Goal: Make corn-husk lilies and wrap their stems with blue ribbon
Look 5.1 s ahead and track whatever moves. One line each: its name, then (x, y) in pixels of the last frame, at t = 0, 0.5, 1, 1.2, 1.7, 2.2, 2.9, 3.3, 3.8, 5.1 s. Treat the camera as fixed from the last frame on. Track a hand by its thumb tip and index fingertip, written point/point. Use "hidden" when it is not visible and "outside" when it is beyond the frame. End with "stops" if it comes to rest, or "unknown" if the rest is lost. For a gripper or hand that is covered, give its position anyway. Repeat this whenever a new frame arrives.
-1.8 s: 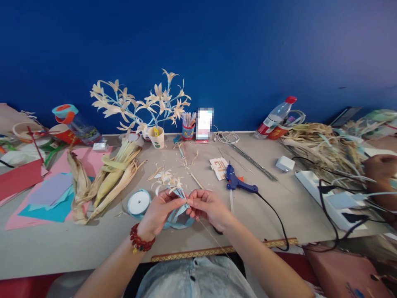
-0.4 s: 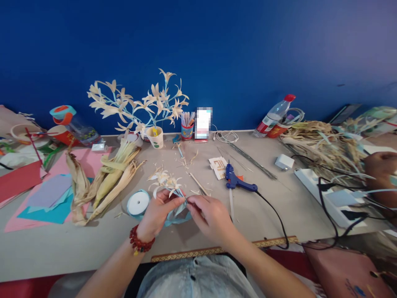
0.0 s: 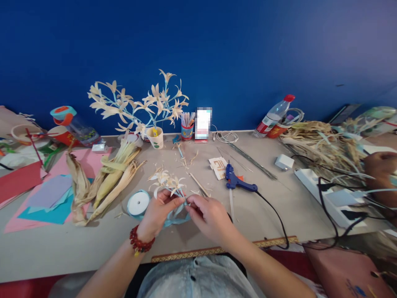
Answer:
blue hot glue gun: (234, 179) (234, 179) (234, 179) (234, 179) (234, 179) (234, 179) (234, 179) (234, 179) (236, 174) (245, 167)
small white printed card: (218, 167) (218, 167) (218, 167) (218, 167) (218, 167) (218, 167) (218, 167) (218, 167) (218, 167) (227, 155)
left hand: (184, 198)/(182, 193) (185, 200)/(185, 196) (186, 200)/(186, 197) (185, 199)/(185, 197) (185, 199)/(184, 198) (186, 199)/(185, 199) (186, 198)/(186, 197) (186, 198)/(185, 199) stops
right hand: (189, 208)/(188, 209) (190, 209)/(189, 212) (192, 209)/(189, 211) (192, 208)/(189, 210) (190, 209)/(191, 211) (191, 212)/(188, 209) (191, 212)/(188, 205) (247, 188)/(243, 176) (245, 182)/(238, 175) (247, 177)/(247, 173)

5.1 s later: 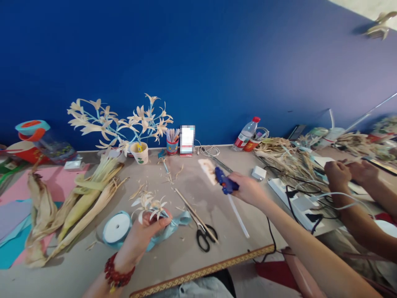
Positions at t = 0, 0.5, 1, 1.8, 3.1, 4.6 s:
corn-husk lily sprig: (153, 207) (177, 189) (195, 182) (165, 206) (154, 201) (155, 202)
blue hot glue gun: (225, 181) (218, 193) (230, 180) (212, 213) (205, 218) (207, 221)
small white printed card: (208, 171) (203, 189) (210, 186) (199, 187) stops
left hand: (171, 218)/(170, 221) (196, 205)/(195, 203) (211, 192)/(207, 190) (185, 218)/(185, 215) (172, 210)/(173, 210) (172, 211)/(173, 210)
right hand: (229, 190)/(228, 186) (225, 198)/(222, 193) (228, 186)/(227, 184) (197, 222)/(199, 222) (202, 226)/(211, 230) (207, 229)/(211, 232)

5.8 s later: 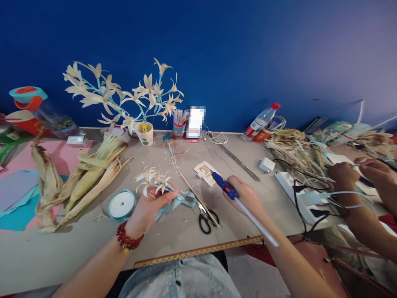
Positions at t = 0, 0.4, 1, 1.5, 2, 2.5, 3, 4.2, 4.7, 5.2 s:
corn-husk lily sprig: (155, 180) (155, 181) (155, 181) (156, 181) (156, 179) (154, 182) (159, 188) (163, 190) (160, 198) (159, 196)
left hand: (176, 192)/(176, 194) (176, 191)/(176, 192) (176, 192)/(176, 193) (177, 192)/(176, 192) (177, 189)/(176, 188) (176, 190)/(176, 190) (178, 195)/(178, 196) (183, 202)/(182, 205) (185, 206)/(184, 213) (184, 204)/(184, 210)
right hand: (225, 191)/(225, 189) (227, 192)/(223, 183) (232, 193)/(227, 185) (233, 193)/(224, 183) (192, 229)/(182, 231) (181, 203)/(175, 207) (192, 209)/(188, 216) (192, 199)/(196, 199) (188, 205)/(189, 205) (187, 203)/(181, 205)

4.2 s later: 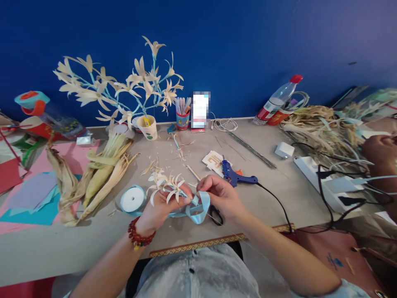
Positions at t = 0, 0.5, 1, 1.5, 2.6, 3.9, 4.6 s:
corn-husk lily sprig: (169, 185) (166, 194) (165, 192) (150, 180) (164, 178) (165, 184) (166, 172)
left hand: (190, 198)/(190, 200) (193, 201)/(192, 209) (192, 199)/(192, 205) (170, 189)/(166, 190) (187, 185)/(188, 184) (188, 188)/(190, 188) (189, 183)/(188, 182)
right hand: (200, 194)/(205, 193) (196, 200)/(198, 200) (195, 198)/(189, 200) (231, 195)/(206, 189) (188, 197)/(191, 197) (202, 193)/(202, 195) (198, 196)/(195, 193)

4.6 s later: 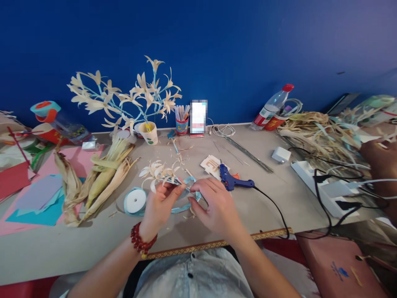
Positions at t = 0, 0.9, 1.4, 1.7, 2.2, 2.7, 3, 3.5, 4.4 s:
corn-husk lily sprig: (164, 174) (161, 173) (160, 175) (161, 177) (163, 181) (161, 183) (159, 184) (161, 177) (132, 168)
right hand: (194, 197)/(191, 194) (184, 193)/(180, 197) (195, 203)/(187, 204) (203, 201)/(201, 205) (197, 196)/(202, 199) (193, 202)/(196, 205) (191, 207)/(195, 209) (198, 212)/(192, 194) (223, 225)/(210, 214)

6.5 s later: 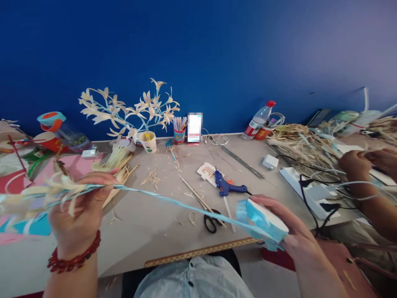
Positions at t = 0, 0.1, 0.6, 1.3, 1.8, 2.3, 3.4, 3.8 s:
corn-husk lily sprig: (56, 197) (66, 192) (143, 183) (144, 187) (138, 181) (134, 182) (145, 187) (147, 184)
spool of light blue ribbon: (265, 219) (259, 211) (256, 197) (242, 203) stops
left hand: (119, 183)/(113, 184) (127, 185)/(122, 185) (165, 189)/(166, 188) (169, 190)/(170, 190) (162, 187)/(165, 186) (161, 184)/(163, 183) (170, 189)/(172, 188) (172, 187)/(173, 184)
right hand: (271, 229)/(249, 201) (268, 222)/(249, 199) (257, 209)/(253, 193) (208, 206)/(205, 208) (211, 212)/(206, 189) (202, 225)/(200, 225) (215, 227)/(208, 222) (201, 221)/(192, 206)

